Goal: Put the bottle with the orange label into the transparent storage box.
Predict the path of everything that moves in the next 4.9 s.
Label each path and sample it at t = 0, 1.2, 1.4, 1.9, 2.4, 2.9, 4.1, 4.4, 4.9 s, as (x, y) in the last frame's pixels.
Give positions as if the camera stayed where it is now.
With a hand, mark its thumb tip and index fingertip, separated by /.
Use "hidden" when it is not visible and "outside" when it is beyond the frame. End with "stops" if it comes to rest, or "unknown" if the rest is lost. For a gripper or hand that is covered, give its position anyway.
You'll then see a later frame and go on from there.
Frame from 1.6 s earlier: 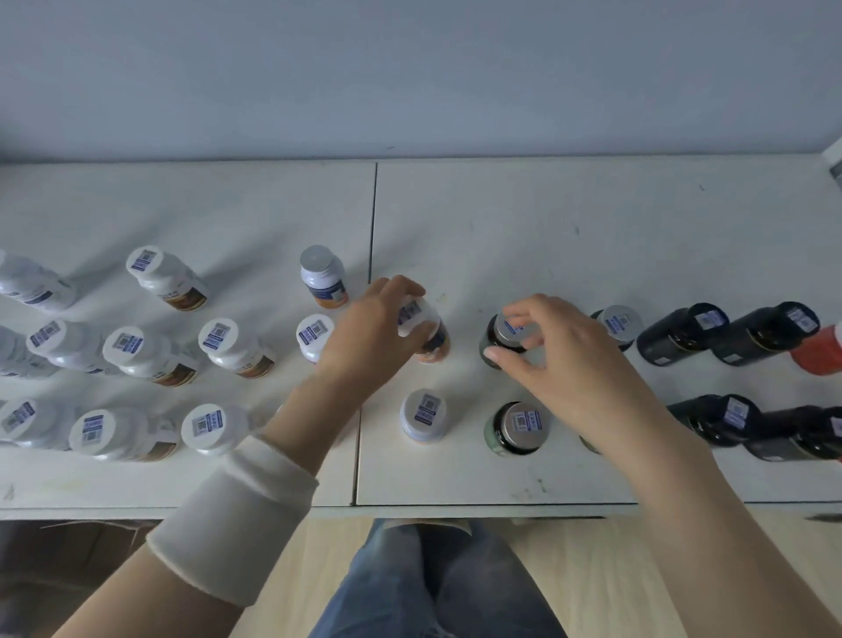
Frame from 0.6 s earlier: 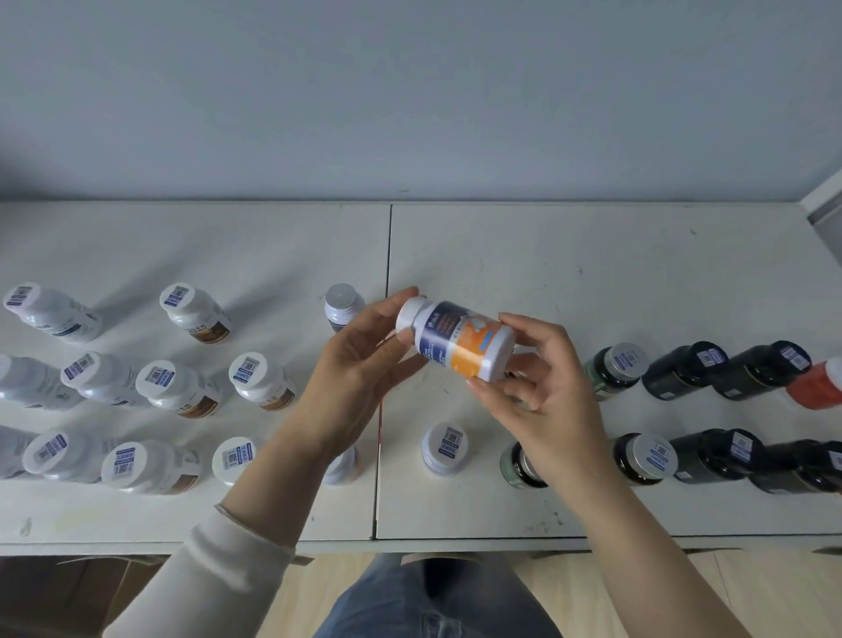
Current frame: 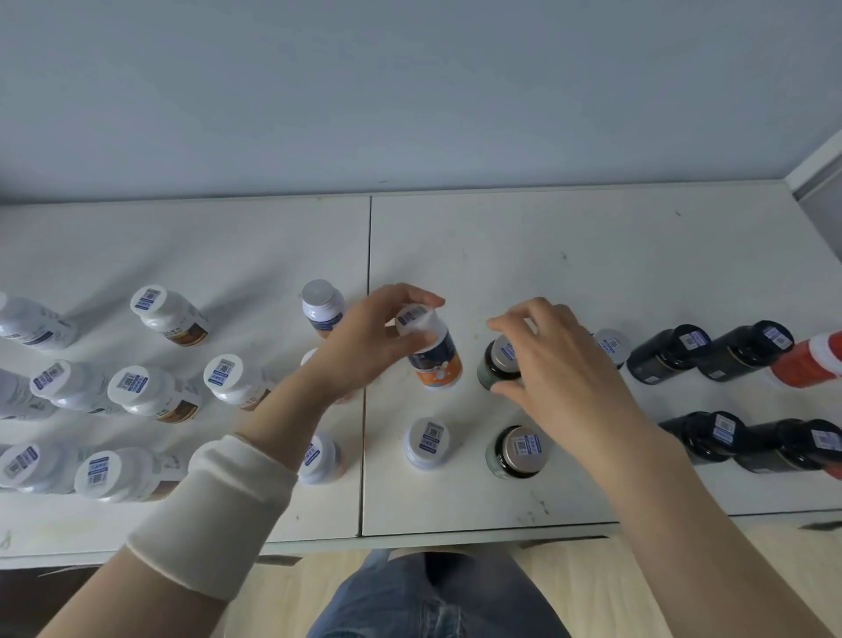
white bottle with orange and blue label: (430, 347) (425, 366) stops
white bottle with orange and blue label: (312, 359) (317, 358) (266, 360) (241, 367) (261, 342) (304, 370) (314, 373) stops
orange-label bottle with plain cap: (322, 306) (322, 306) (322, 306) (322, 306) (322, 306) (322, 306) (322, 260) (314, 294) (282, 320)
left hand: (432, 333)/(442, 302) (307, 354)/(301, 332) (230, 356)/(250, 319) (201, 371)/(222, 320) (218, 322)/(281, 307) (310, 368)/(324, 331) (289, 243)/(290, 214) (276, 300)/(284, 249) (247, 276)/(262, 269)
right hand: (495, 385)/(494, 323) (360, 349)/(378, 302) (289, 360)/(304, 340) (280, 399)/(300, 334) (221, 373)/(286, 312) (378, 398)/(383, 342) (338, 264)/(356, 243) (313, 337)/(328, 279) (265, 370)/(303, 304)

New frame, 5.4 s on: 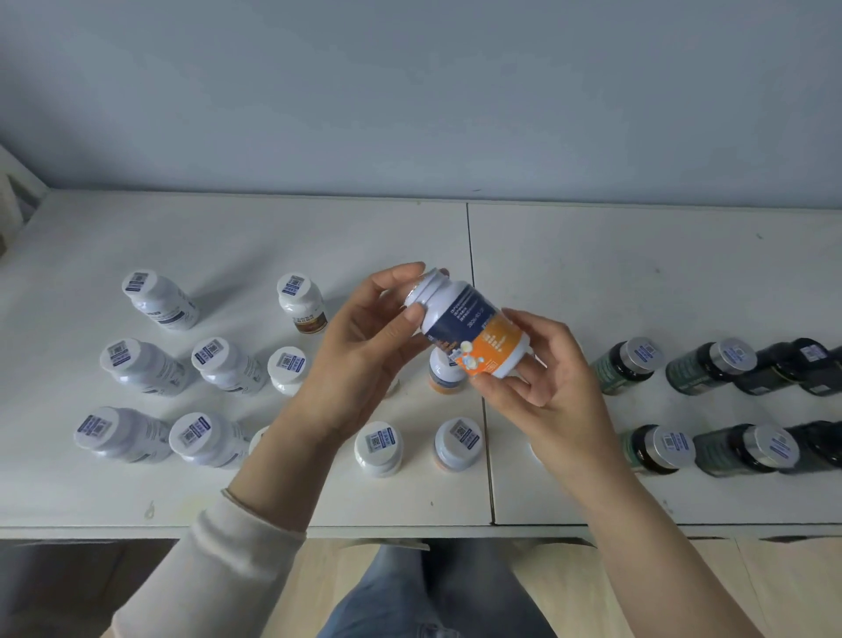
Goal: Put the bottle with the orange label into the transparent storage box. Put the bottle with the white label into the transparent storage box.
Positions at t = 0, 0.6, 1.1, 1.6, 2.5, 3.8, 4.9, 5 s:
orange-label bottle with plain cap: (470, 326) (349, 458) outside outside outside outside hidden hidden
left hand: (430, 306)/(431, 278) (362, 417)/(358, 355) outside outside outside outside (329, 587)/(320, 527) (354, 524)/(341, 464)
right hand: (469, 387)/(495, 316) (369, 496)/(389, 431) outside outside outside outside outside/(427, 570) (400, 589)/(428, 517)

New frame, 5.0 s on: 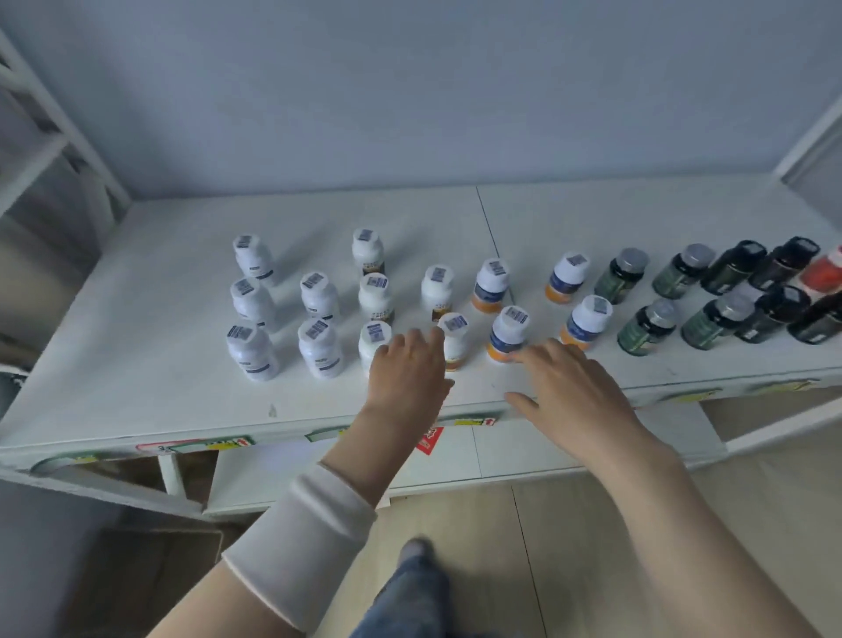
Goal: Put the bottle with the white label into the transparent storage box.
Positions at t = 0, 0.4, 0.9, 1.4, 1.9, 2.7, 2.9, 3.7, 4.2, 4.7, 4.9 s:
white bottle with red and gold picture: (453, 339) (456, 332) (452, 299) (471, 302) (461, 307) (446, 340) (440, 343) stops
white bottle with red and gold picture: (375, 342) (375, 342) (375, 342) (375, 342) (375, 342) (375, 342) (375, 335) (376, 299) (370, 303) (366, 311) (369, 329)
left hand: (452, 368)/(435, 329) (462, 319)/(449, 295) (432, 278)/(436, 266) (448, 293)/(445, 258) (428, 272)/(445, 272) (450, 334)/(457, 303) (429, 343)/(426, 302) (335, 275)/(342, 254) (326, 291)/(329, 265) (335, 275)/(336, 264) (368, 316)/(371, 289)
right hand: (499, 382)/(508, 344) (495, 315)/(501, 291) (462, 310)/(468, 278) (476, 313)/(484, 285) (451, 331)/(479, 271) (486, 330)/(491, 283) (478, 337)/(482, 295) (380, 278)/(386, 270) (377, 317)/(383, 271) (377, 344)/(375, 280) (405, 335)/(404, 282)

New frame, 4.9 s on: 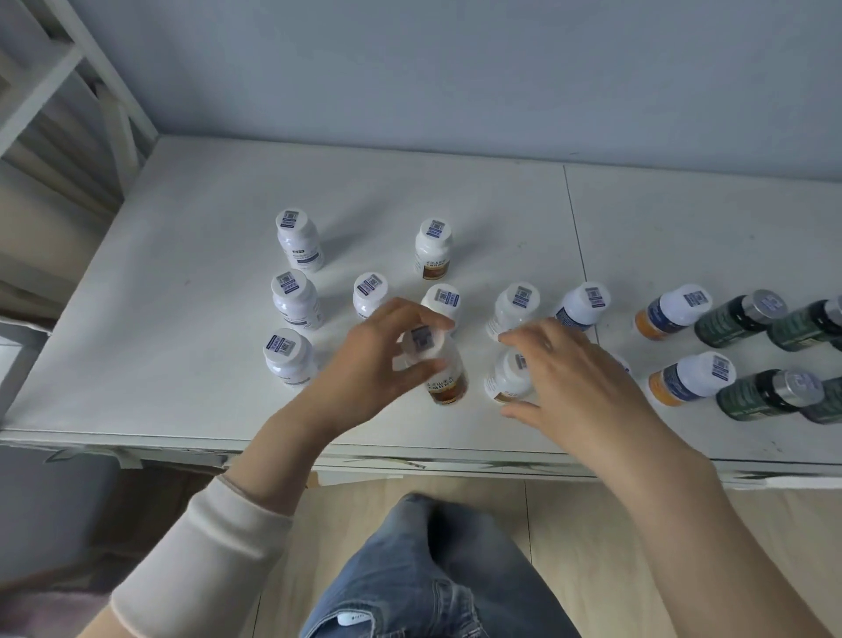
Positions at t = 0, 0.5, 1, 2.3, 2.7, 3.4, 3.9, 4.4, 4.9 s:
white bottle with red and gold picture: (513, 310) (513, 310) (513, 310) (584, 273) (566, 280) (524, 306) (518, 301) stops
white bottle with red and gold picture: (441, 304) (441, 304) (441, 304) (441, 304) (441, 304) (441, 304) (446, 310) (452, 241) (451, 260)
left hand: (444, 362)/(450, 326) (454, 373)/(468, 341) (541, 310)/(532, 273) (538, 259)/(547, 233) (543, 240)/(556, 233) (529, 309)/(539, 280) (460, 306)/(451, 280) (419, 232)/(424, 210) (417, 260)/(435, 211)
right hand: (487, 393)/(492, 319) (531, 354)/(544, 297) (586, 322)/(594, 277) (607, 301)/(644, 234) (577, 334)/(602, 263) (602, 329)/(610, 280) (551, 284)/(556, 242) (470, 284)/(493, 230) (466, 311)/(483, 255)

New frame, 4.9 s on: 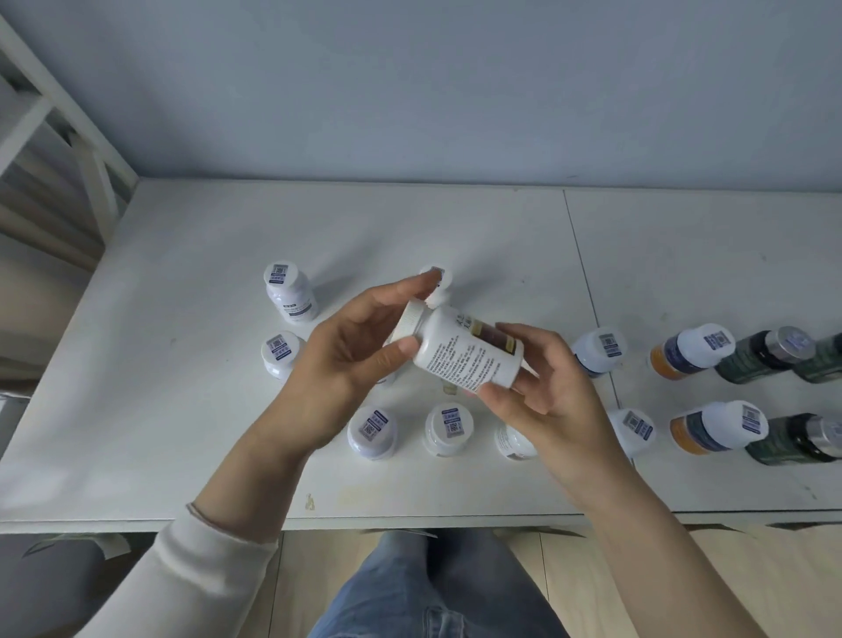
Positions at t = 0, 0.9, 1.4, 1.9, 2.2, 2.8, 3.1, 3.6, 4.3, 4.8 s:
white bottle with red and gold picture: (435, 283) (435, 283) (435, 283) (447, 277) (501, 275) (507, 294) (500, 290) (492, 276) (447, 294) (443, 294)
left hand: (419, 341)/(438, 284) (454, 347)/(470, 308) (457, 368)/(471, 326) (447, 261)/(439, 241) (472, 253)/(479, 235) (473, 293)/(475, 241) (453, 263)/(474, 246) (475, 246)/(477, 218) (447, 294)/(467, 272) (381, 374)/(382, 327)
right hand: (478, 397)/(492, 328) (531, 371)/(532, 306) (529, 357)/(529, 298) (513, 307)/(523, 263) (510, 288)/(519, 255) (516, 339)/(543, 280) (507, 323)/(530, 254) (524, 332)/(535, 266) (539, 322)/(532, 279) (483, 381)/(493, 320)

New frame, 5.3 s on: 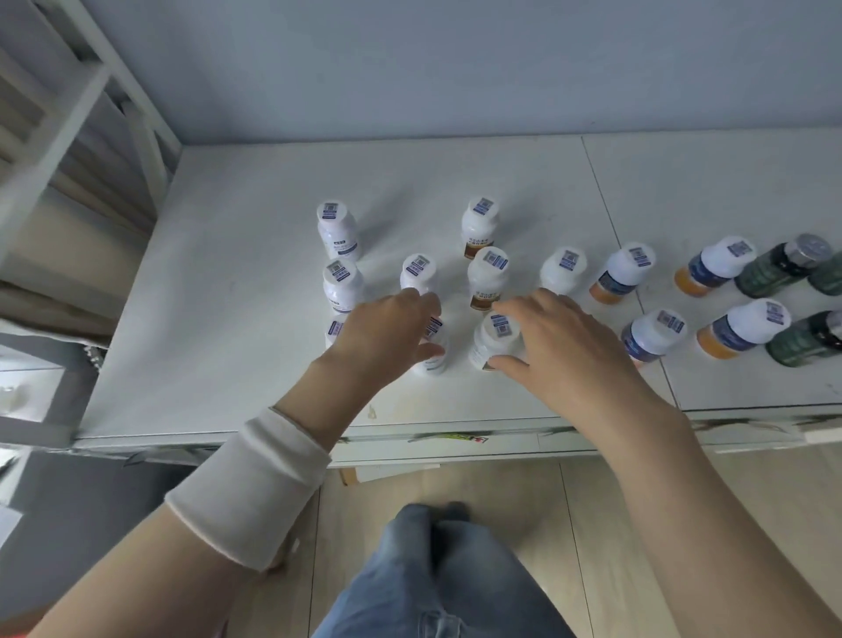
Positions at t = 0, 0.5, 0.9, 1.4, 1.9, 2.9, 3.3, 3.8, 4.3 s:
white bottle with white and blue label: (429, 345) (449, 332) (461, 351) (443, 343) (436, 343) (431, 349) stops
white bottle with white and blue label: (337, 330) (337, 330) (337, 330) (337, 330) (337, 330) (347, 335) (316, 325) (314, 331) (332, 321)
left hand: (439, 340)/(432, 303) (425, 321)/(426, 299) (418, 369)/(421, 305) (399, 318)/(427, 306) (443, 350)/(453, 310) (340, 329)/(340, 304) (242, 319)/(273, 297) (259, 323)/(268, 280) (285, 300)/(320, 293)
right hand: (485, 344)/(492, 292) (480, 369)/(485, 304) (477, 384)/(486, 320) (452, 381)/(452, 309) (522, 372)/(520, 310) (394, 349)/(403, 292) (313, 360)/(324, 303) (326, 361)/(342, 303) (315, 352)/(309, 278)

